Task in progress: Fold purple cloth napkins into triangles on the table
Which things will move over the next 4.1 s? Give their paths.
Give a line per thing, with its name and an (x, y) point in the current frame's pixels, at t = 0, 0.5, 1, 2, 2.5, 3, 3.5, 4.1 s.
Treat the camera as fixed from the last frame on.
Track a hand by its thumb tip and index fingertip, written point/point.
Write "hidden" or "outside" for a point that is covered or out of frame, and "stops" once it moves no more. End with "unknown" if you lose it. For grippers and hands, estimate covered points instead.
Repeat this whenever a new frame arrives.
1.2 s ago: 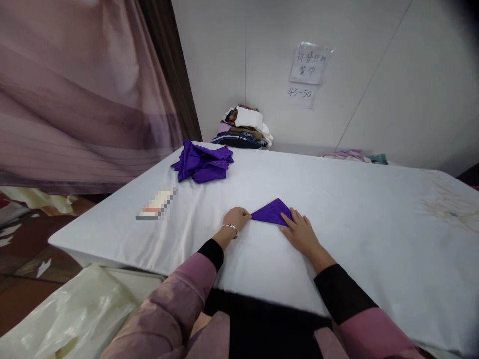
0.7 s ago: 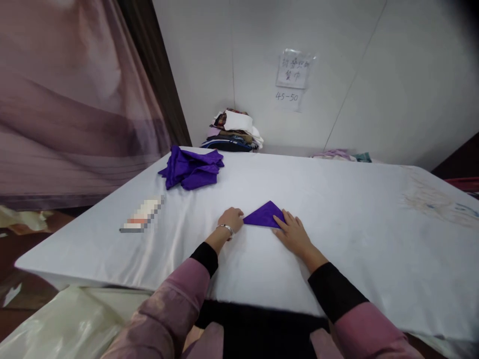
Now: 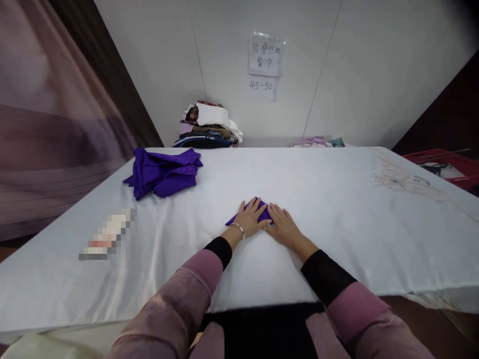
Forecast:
right hand: (264, 227)/(268, 207) (288, 225)/(288, 209) (291, 221)/(286, 215) (248, 226)/(251, 204) (267, 224)/(270, 208) (283, 212)/(283, 216) (291, 211)/(289, 213) (287, 217)/(282, 217)

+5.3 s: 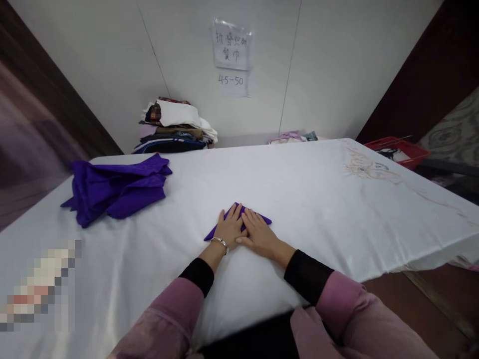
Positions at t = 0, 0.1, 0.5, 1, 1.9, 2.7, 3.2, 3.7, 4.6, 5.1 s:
left hand: (248, 228)/(248, 212) (250, 228)/(249, 211) (252, 228)/(247, 210) (231, 235)/(219, 216) (219, 236)/(219, 230) (245, 226)/(242, 210) (250, 224)/(243, 207) stops

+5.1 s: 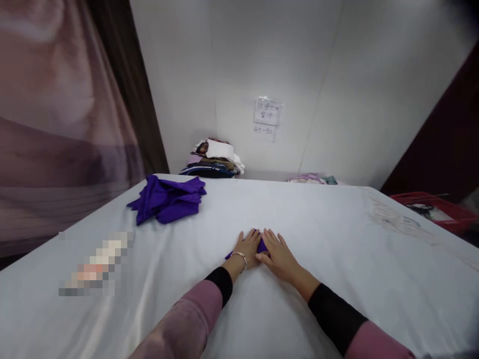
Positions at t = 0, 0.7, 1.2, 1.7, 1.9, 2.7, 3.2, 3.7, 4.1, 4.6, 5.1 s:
left hand: (266, 254)/(265, 235) (260, 259)/(257, 235) (237, 264)/(234, 246) (239, 258)/(236, 254) (237, 257)/(236, 254) (228, 258)/(231, 258) (226, 260)/(228, 262) (233, 250)/(237, 243) (265, 271)/(259, 244) (252, 264)/(246, 245) (255, 261)/(258, 243)
right hand: (260, 255)/(262, 234) (253, 251)/(255, 235) (252, 253)/(256, 237) (252, 253)/(256, 237) (251, 255)/(255, 237) (251, 258)/(255, 236) (251, 259)/(250, 242) unknown

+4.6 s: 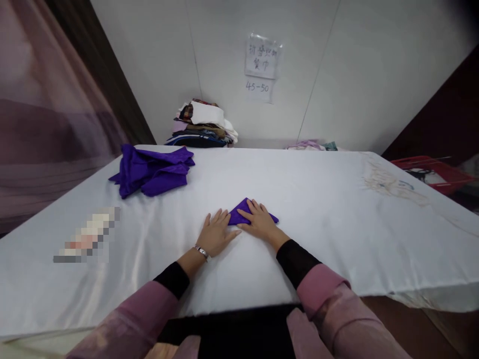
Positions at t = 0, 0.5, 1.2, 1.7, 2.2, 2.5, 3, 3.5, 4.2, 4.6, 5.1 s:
purple cloth napkin folded into a triangle: (246, 213) (246, 213) (247, 214) (248, 214) (241, 225) (245, 226) (238, 220) stops
left hand: (240, 231)/(235, 214) (243, 227)/(247, 211) (241, 220)/(248, 217) (238, 215)/(246, 211) (231, 215)/(236, 211) (232, 213)/(233, 209) (230, 200)/(229, 189) (254, 232)/(259, 222) (252, 227)/(259, 223) (251, 230)/(259, 227) (251, 230)/(259, 227)
right hand: (238, 225)/(238, 209) (240, 226)/(243, 204) (259, 231)/(257, 214) (268, 224)/(258, 210) (265, 221)/(260, 214) (268, 221)/(265, 214) (262, 222)/(259, 215) (269, 217)/(266, 213) (270, 228)/(266, 215) (272, 227)/(268, 214) (273, 225)/(270, 216)

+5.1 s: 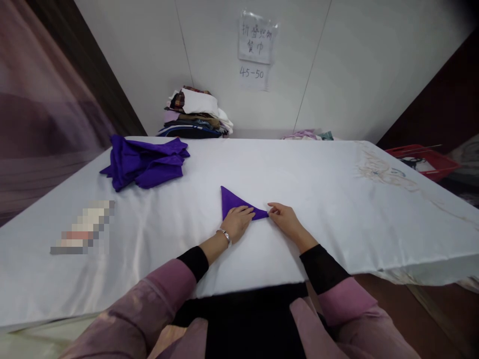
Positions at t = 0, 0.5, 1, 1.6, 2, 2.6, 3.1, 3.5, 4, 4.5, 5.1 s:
purple cloth napkin folded into a triangle: (236, 206) (236, 207) (236, 208) (235, 211) (236, 210) (237, 212) (248, 218) stops
left hand: (249, 219)/(257, 216) (249, 221)/(257, 217) (250, 221)/(257, 217) (240, 201)/(234, 191) (230, 188)/(226, 181) (238, 209)/(239, 199) (247, 216)/(247, 207) (257, 231)/(259, 213) (255, 230)/(260, 210) (259, 232)/(258, 213) (234, 231)/(247, 215)
right hand: (271, 214)/(267, 205) (264, 213)/(260, 203) (245, 237)/(248, 211) (245, 239)/(247, 216) (245, 240)/(246, 216) (247, 237)/(247, 215) (263, 225)/(257, 213) (251, 231)/(248, 211) (243, 225)/(247, 204) (259, 216)/(259, 201) (266, 216)/(264, 200)

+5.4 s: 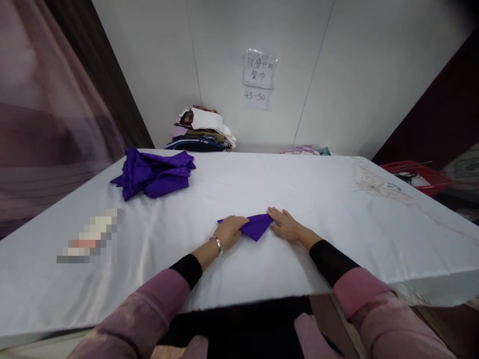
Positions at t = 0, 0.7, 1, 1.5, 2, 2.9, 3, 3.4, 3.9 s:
purple cloth napkin folded into a triangle: (253, 225) (249, 219) stops
left hand: (238, 229)/(251, 221) (236, 217)/(237, 209) (253, 225)/(254, 212) (257, 235)/(260, 218) (255, 235)/(261, 217) (225, 235)/(223, 218) (222, 234)/(219, 219) (217, 227)/(220, 226) (223, 218)/(229, 215)
right hand: (272, 226)/(266, 212) (268, 223)/(272, 231) (267, 225)/(273, 232) (243, 224)/(243, 211) (244, 231)/(251, 211) (249, 235)/(255, 216) stops

